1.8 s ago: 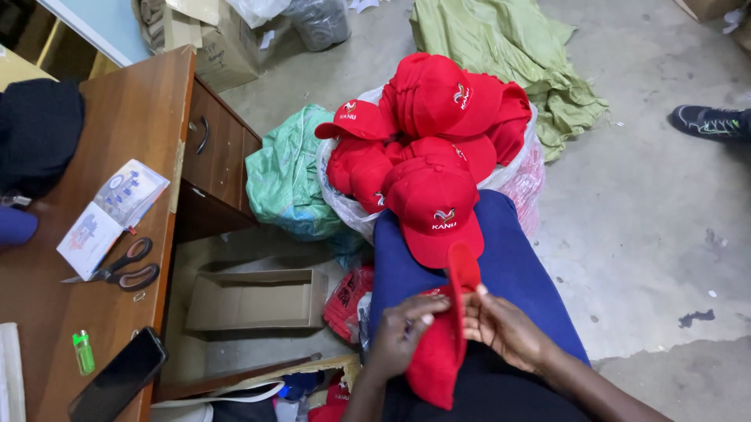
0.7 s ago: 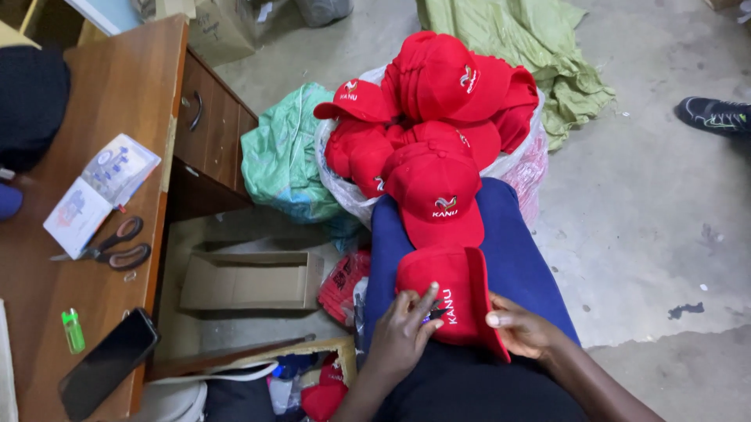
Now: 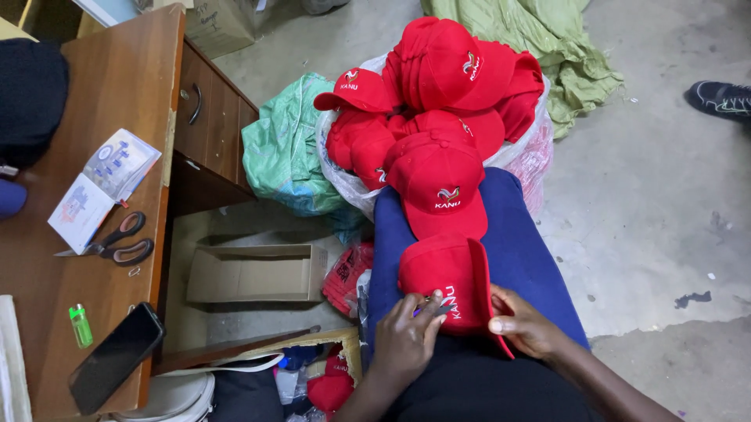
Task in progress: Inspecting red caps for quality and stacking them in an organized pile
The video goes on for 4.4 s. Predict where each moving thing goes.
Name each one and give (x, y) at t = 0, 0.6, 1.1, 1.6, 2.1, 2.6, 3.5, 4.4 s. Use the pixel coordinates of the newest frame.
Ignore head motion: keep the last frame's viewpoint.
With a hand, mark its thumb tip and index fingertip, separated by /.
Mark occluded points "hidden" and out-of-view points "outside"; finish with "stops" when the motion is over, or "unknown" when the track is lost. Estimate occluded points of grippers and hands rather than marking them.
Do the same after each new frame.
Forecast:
right hand: (489, 324)/(460, 287) (489, 326)/(459, 285) (488, 324)/(461, 283) (488, 324)/(461, 285) (488, 316)/(461, 281) (487, 298)/(458, 274) stops

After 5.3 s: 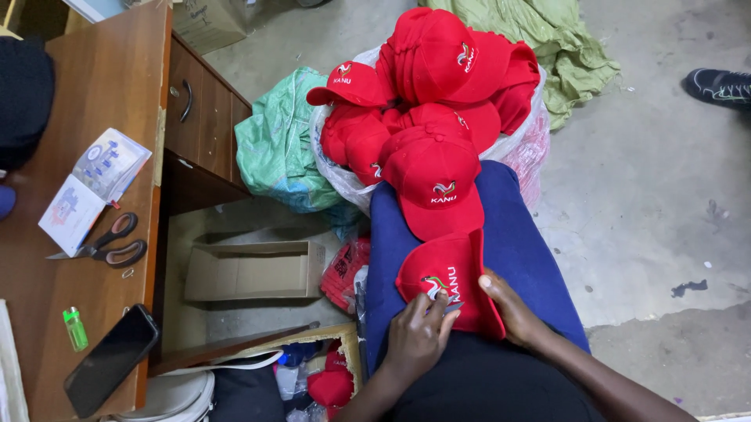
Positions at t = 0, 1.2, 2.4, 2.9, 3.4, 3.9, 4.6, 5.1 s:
small purple thread snips: (449, 308) (447, 302) (432, 297) (432, 298) (430, 300) (403, 303) stops
left hand: (456, 313)/(446, 294) (451, 308)/(446, 295) (436, 304)/(434, 289) (433, 306)/(430, 290) (432, 307)/(429, 292) (413, 304)/(410, 285) (410, 308)/(407, 289) (414, 305)/(411, 284)
right hand: (479, 278)/(453, 269) (480, 275)/(448, 268) (477, 270)/(446, 271) (475, 273)/(451, 269) (481, 286)/(448, 269) (475, 291)/(443, 264) (476, 303)/(444, 268) (480, 295)/(448, 268)

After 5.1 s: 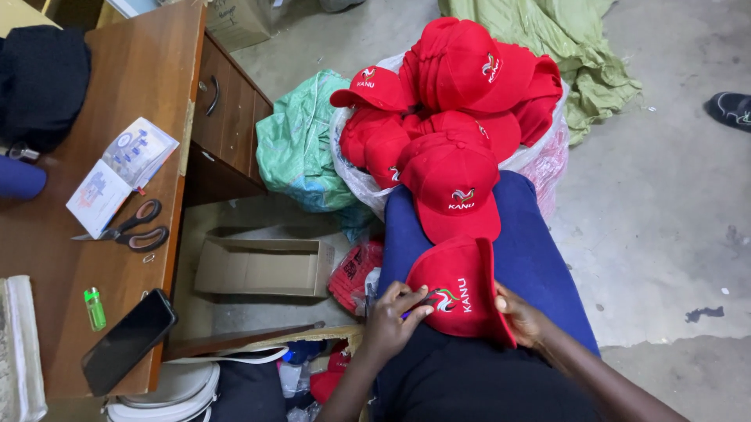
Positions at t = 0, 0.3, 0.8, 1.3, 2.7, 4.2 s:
red KANU cap: (459, 291) (455, 293) (455, 292) (456, 292) (457, 293) (462, 205)
small purple thread snips: (419, 307) (420, 303) (422, 301) (424, 301) (425, 297) (365, 264)
left hand: (430, 309)/(427, 288) (423, 307)/(425, 295) (420, 307)/(422, 293) (423, 307)/(424, 292) (424, 302)/(425, 288) (376, 258)/(388, 257)
right hand: (497, 302)/(464, 274) (497, 310)/(459, 276) (499, 309)/(463, 279) (499, 309)/(462, 279) (488, 313)/(461, 278) (504, 248)/(486, 232)

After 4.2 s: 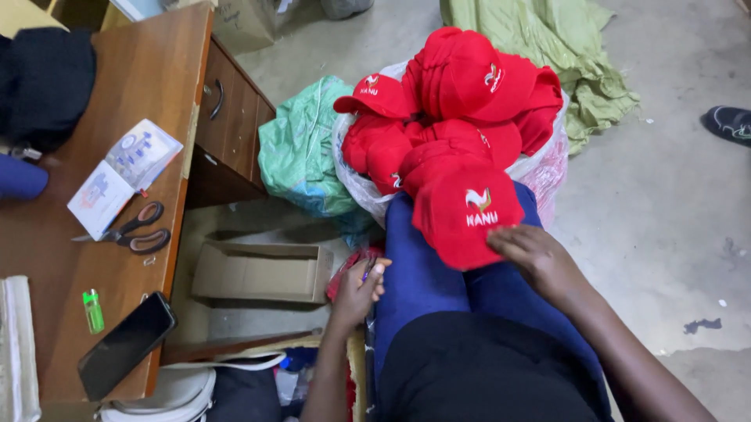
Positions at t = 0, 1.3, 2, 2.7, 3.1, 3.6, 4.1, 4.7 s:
red KANU cap: (467, 213) (476, 201) stops
red KANU cap: hidden (477, 266) (476, 284) (473, 293) (479, 294) (471, 294) stops
small purple thread snips: (367, 271) (419, 312) (413, 306) (437, 309) (439, 313) (435, 315) (436, 314) (437, 308)
left hand: (379, 265)/(390, 264) (429, 299)/(427, 295) (433, 301)/(409, 267) (437, 315)/(440, 292) (443, 316)/(447, 296) (438, 320)/(440, 297) (439, 320)/(442, 297) (431, 313)/(435, 299)
right hand: (507, 257)/(489, 241) (544, 271)/(516, 258) (512, 307)/(477, 263) (530, 339)/(472, 287) (515, 312)/(465, 278) (507, 326)/(467, 284) (508, 331)/(470, 284) (508, 333)/(469, 285)

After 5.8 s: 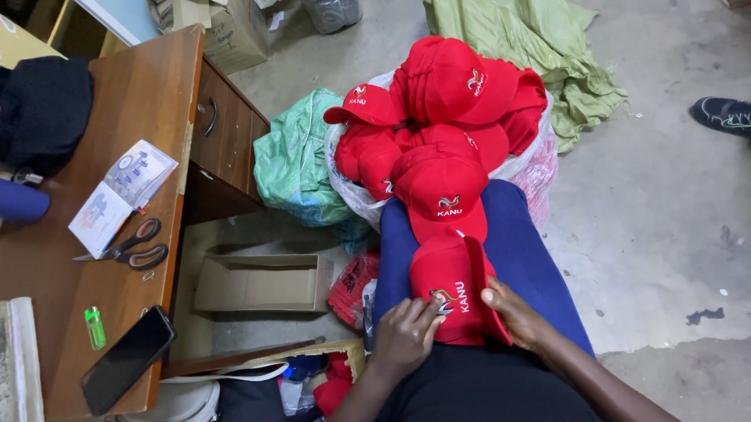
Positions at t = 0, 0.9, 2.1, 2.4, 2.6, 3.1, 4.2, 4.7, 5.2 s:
right hand: (484, 293)/(454, 278) (481, 292)/(455, 272) (483, 292)/(455, 272) (479, 311)/(456, 277) (479, 310)/(453, 283) (479, 312)/(453, 279) (476, 320)/(446, 287) (478, 292)/(451, 275) (479, 292)/(451, 286)

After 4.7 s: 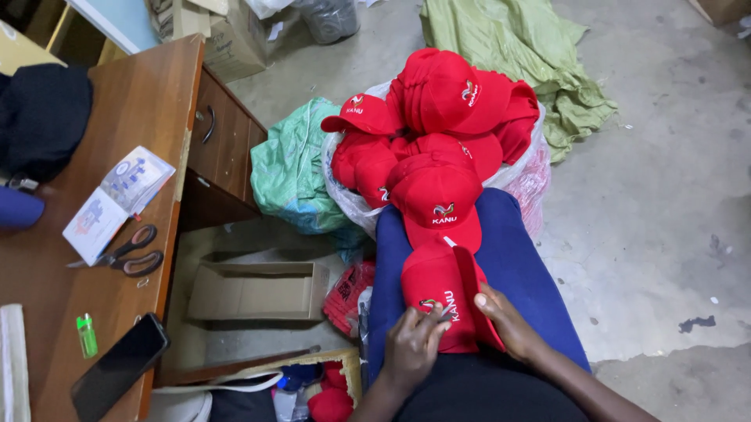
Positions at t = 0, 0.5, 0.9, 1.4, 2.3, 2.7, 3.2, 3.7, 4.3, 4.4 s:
right hand: (474, 295)/(448, 279) (475, 295)/(448, 291) (475, 293)/(448, 292) (477, 291)/(447, 291) (476, 277)/(447, 275) (467, 285)/(443, 303) (476, 274)/(455, 263) (476, 276)/(452, 273) stops

